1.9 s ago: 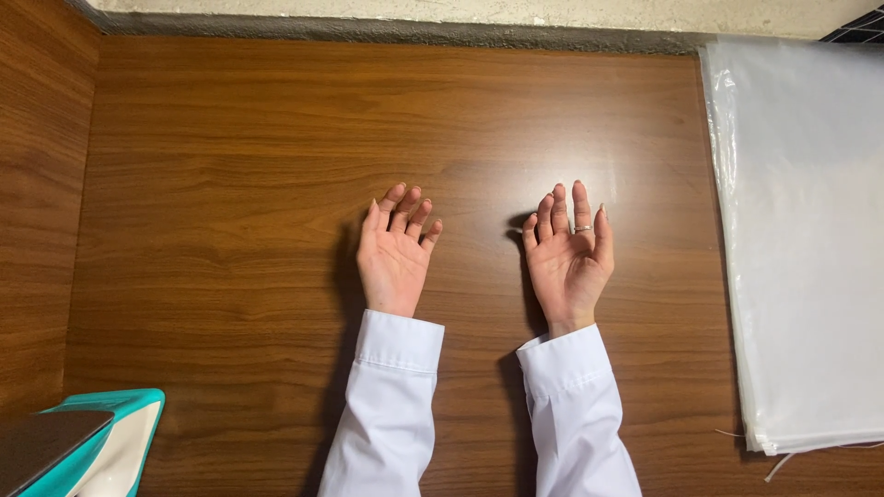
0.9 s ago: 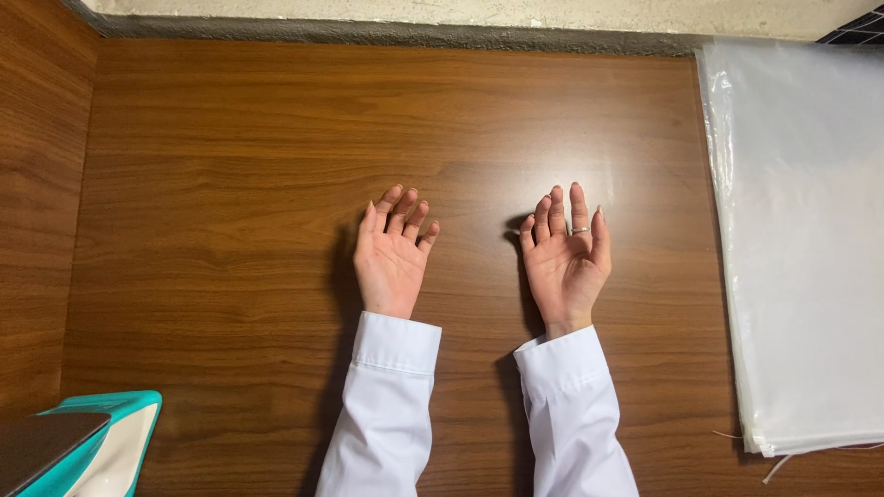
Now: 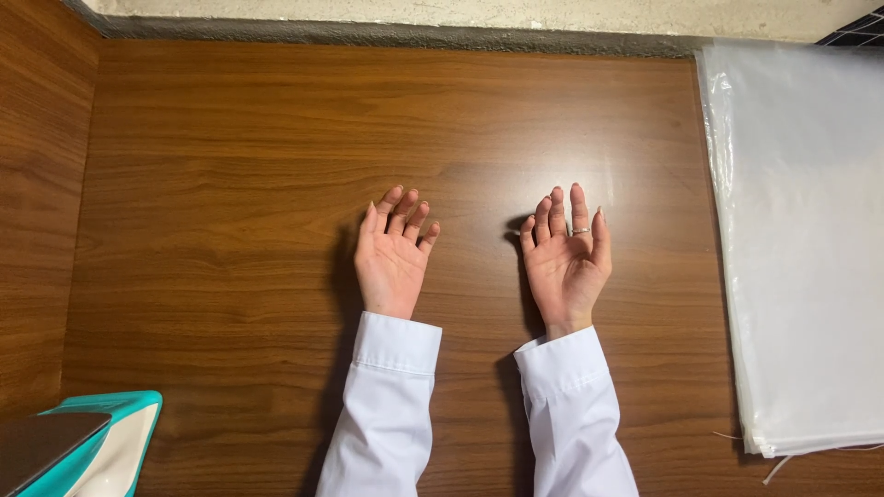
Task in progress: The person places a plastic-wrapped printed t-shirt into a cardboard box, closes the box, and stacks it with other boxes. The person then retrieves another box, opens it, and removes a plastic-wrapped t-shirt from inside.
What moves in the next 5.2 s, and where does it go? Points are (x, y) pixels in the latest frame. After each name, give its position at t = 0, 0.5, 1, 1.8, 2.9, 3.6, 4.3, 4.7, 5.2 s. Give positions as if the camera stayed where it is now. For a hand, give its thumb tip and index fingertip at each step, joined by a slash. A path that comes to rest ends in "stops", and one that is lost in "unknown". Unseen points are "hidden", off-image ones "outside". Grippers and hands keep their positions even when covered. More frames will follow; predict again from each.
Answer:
left hand: (370, 208)/(397, 188) (369, 208)/(397, 190) (369, 207)/(397, 190) (371, 206)/(397, 189) (371, 205)/(398, 189) (371, 205)/(397, 189) (373, 205)/(400, 188) (417, 200)/(433, 185) (454, 236)/(457, 233)
right hand: (600, 212)/(575, 190) (600, 212)/(575, 190) (600, 213)/(574, 190) (599, 211)/(575, 189) (601, 212)/(574, 190) (601, 211)/(575, 190) (595, 212)/(571, 192) (552, 212)/(543, 192) (519, 243)/(509, 243)

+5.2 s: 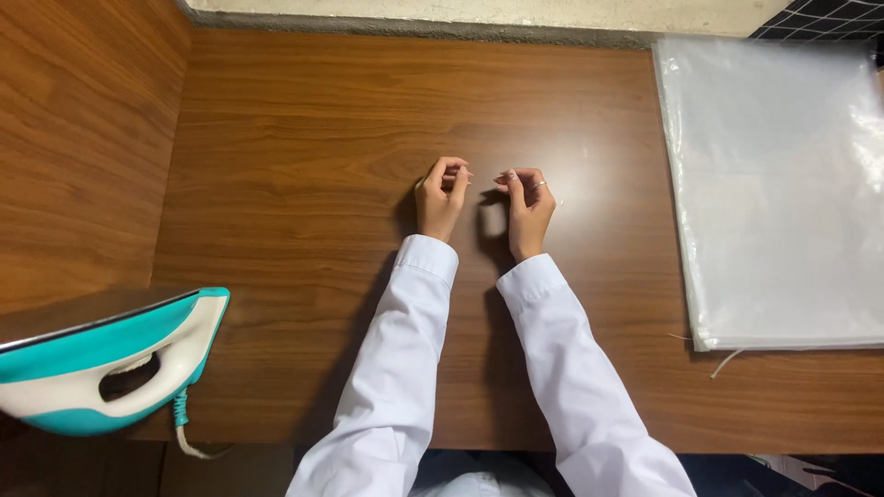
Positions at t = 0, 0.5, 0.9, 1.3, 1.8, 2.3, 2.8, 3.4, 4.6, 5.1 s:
brown cardboard mailer box: (228, 474) (228, 474) (228, 474) (228, 474) (228, 474) (228, 474) (228, 474) (228, 474) (211, 459) (219, 478)
left hand: (463, 170)/(465, 168) (400, 251)/(402, 247) (258, 377)/(272, 361) outside outside outside outside outside outside outside
right hand: (512, 173)/(505, 175) (551, 256)/(546, 257) (507, 313)/(493, 310) outside outside outside outside (220, 461)/(210, 442) (231, 407)/(239, 384) (231, 431)/(240, 403)

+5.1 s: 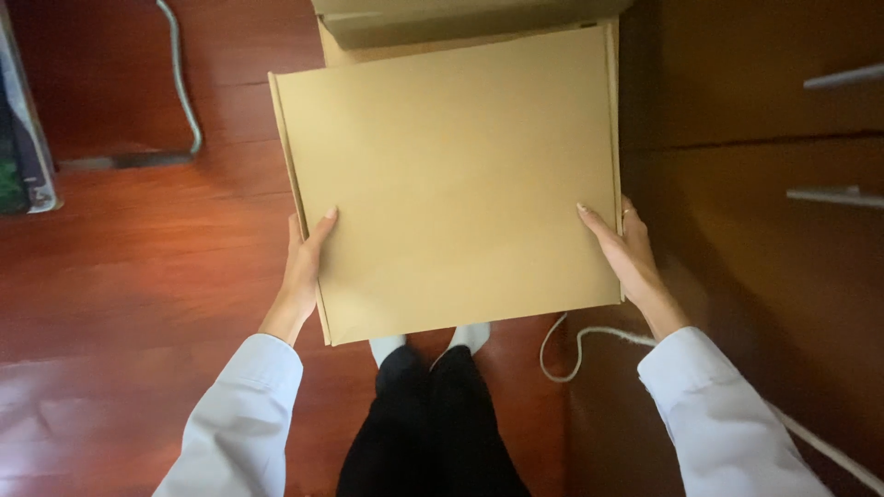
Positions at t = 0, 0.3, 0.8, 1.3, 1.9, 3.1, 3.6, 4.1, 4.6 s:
brown cardboard mailer box: (456, 184) (417, 234) (210, 492) hidden hidden outside outside outside outside
left hand: (339, 206)/(320, 202) (266, 273)/(253, 264) unknown
right hand: (571, 204)/(599, 190) (558, 272)/(589, 242) outside unknown

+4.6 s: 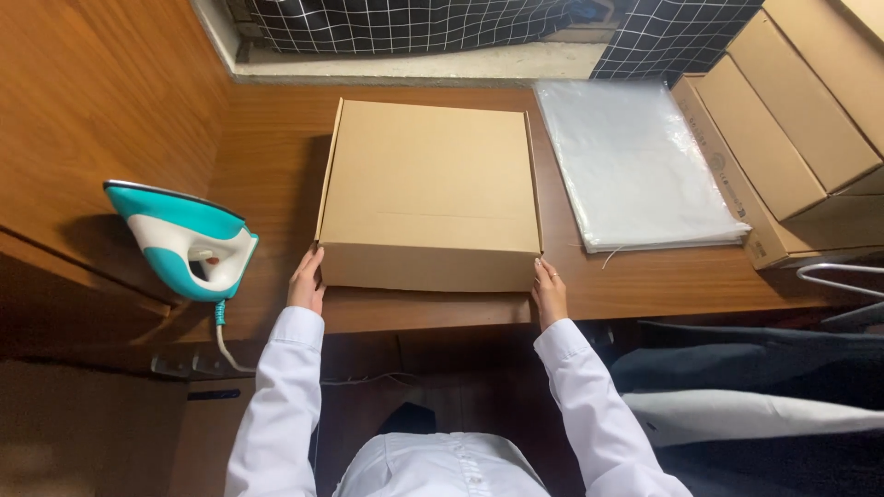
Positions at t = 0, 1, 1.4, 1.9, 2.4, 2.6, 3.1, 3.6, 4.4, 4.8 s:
brown cardboard mailer box: (431, 196) (429, 179) (428, 165) (438, 138) (432, 154) stops
left hand: (326, 240)/(318, 238) (276, 119)/(264, 97) outside outside outside outside (356, 165)/(355, 160) (384, 248)/(353, 209) (374, 264)/(372, 230) (370, 231)/(369, 224)
right hand: (533, 260)/(536, 255) (585, 156)/(591, 134) outside outside outside outside (498, 188)/(496, 179) (475, 259)/(498, 217) (485, 249)/(498, 224) (499, 227)/(501, 217)

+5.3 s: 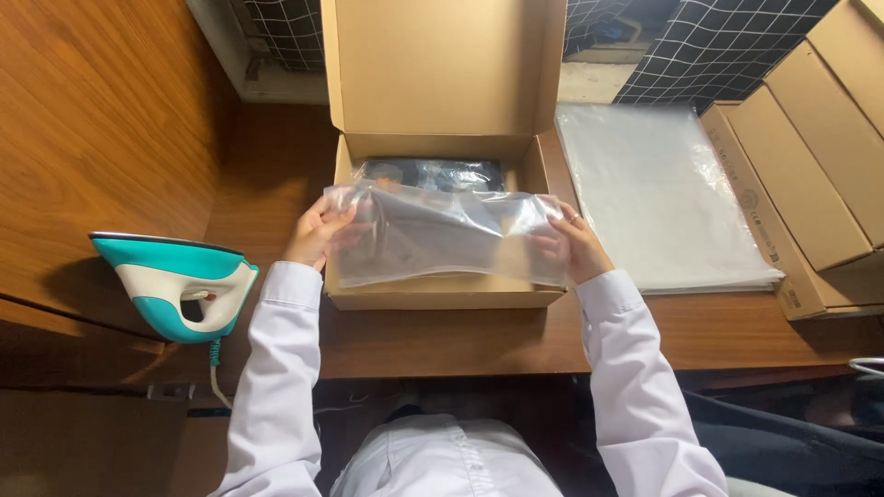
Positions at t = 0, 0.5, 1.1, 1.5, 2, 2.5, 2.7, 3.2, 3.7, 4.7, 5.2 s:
clear plastic zip bag: (445, 225) (432, 230) (429, 240) (429, 242) (428, 235) (434, 237) (434, 236) (435, 234) (429, 234) (444, 229) (529, 182)
black printed t-shirt: (432, 207) (429, 214) (429, 214) (429, 214) (429, 214) (429, 214) (429, 214) (429, 214) (429, 223) (414, 219) (434, 182)
left hand: (357, 207)/(348, 192) (331, 256)/(324, 249) (316, 282)/(326, 281) (314, 281)/(320, 283) (317, 270)/(316, 273) (397, 264)/(387, 257) (404, 266)/(398, 264) (398, 257)/(394, 256) (363, 214)/(362, 218) (329, 195)/(333, 200) (341, 146)/(353, 149)
right hand: (546, 217)/(544, 196) (552, 255)/(550, 245) (378, 286)/(369, 276) (367, 286)/(359, 281) (465, 272)/(468, 270) (471, 283)/(475, 259) (464, 279)/(471, 299) (421, 284)/(427, 284) (421, 286)/(405, 244) (429, 203)/(422, 190) (476, 174)/(476, 147)

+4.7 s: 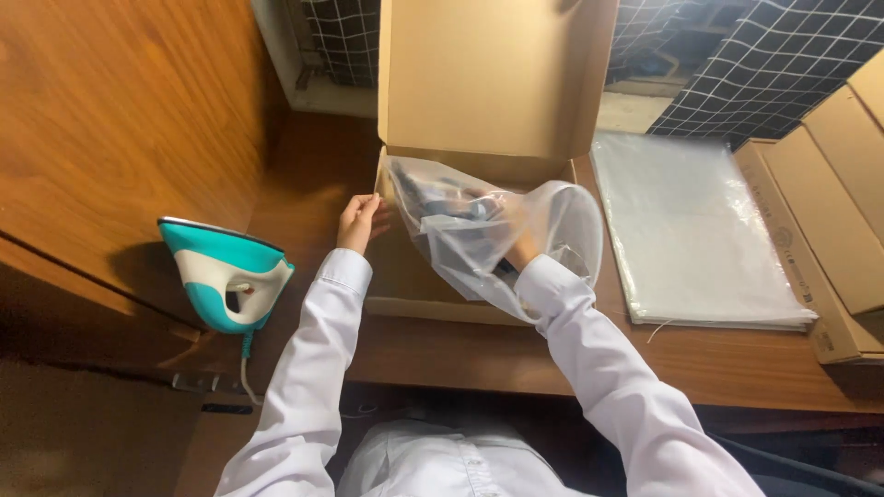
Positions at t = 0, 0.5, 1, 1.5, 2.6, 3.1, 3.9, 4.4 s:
clear plastic zip bag: (486, 235) (580, 194) (454, 154) (431, 167) (435, 202) stops
black printed t-shirt: (463, 221) (500, 182) (615, 175) (772, 199) (559, 331) (542, 385) outside outside
left hand: (379, 194)/(381, 200) (397, 147)/(406, 152) (316, 118)/(331, 135) (307, 119)/(317, 129) (469, 269)/(440, 228) (530, 327)/(494, 249) (550, 379)/(524, 362) outside/(695, 479)
right hand: (473, 209)/(468, 196) (535, 179)/(536, 155) (654, 175)/(675, 136) (778, 190)/(814, 162) (561, 294)/(555, 263) (529, 333)/(517, 296) outside outside

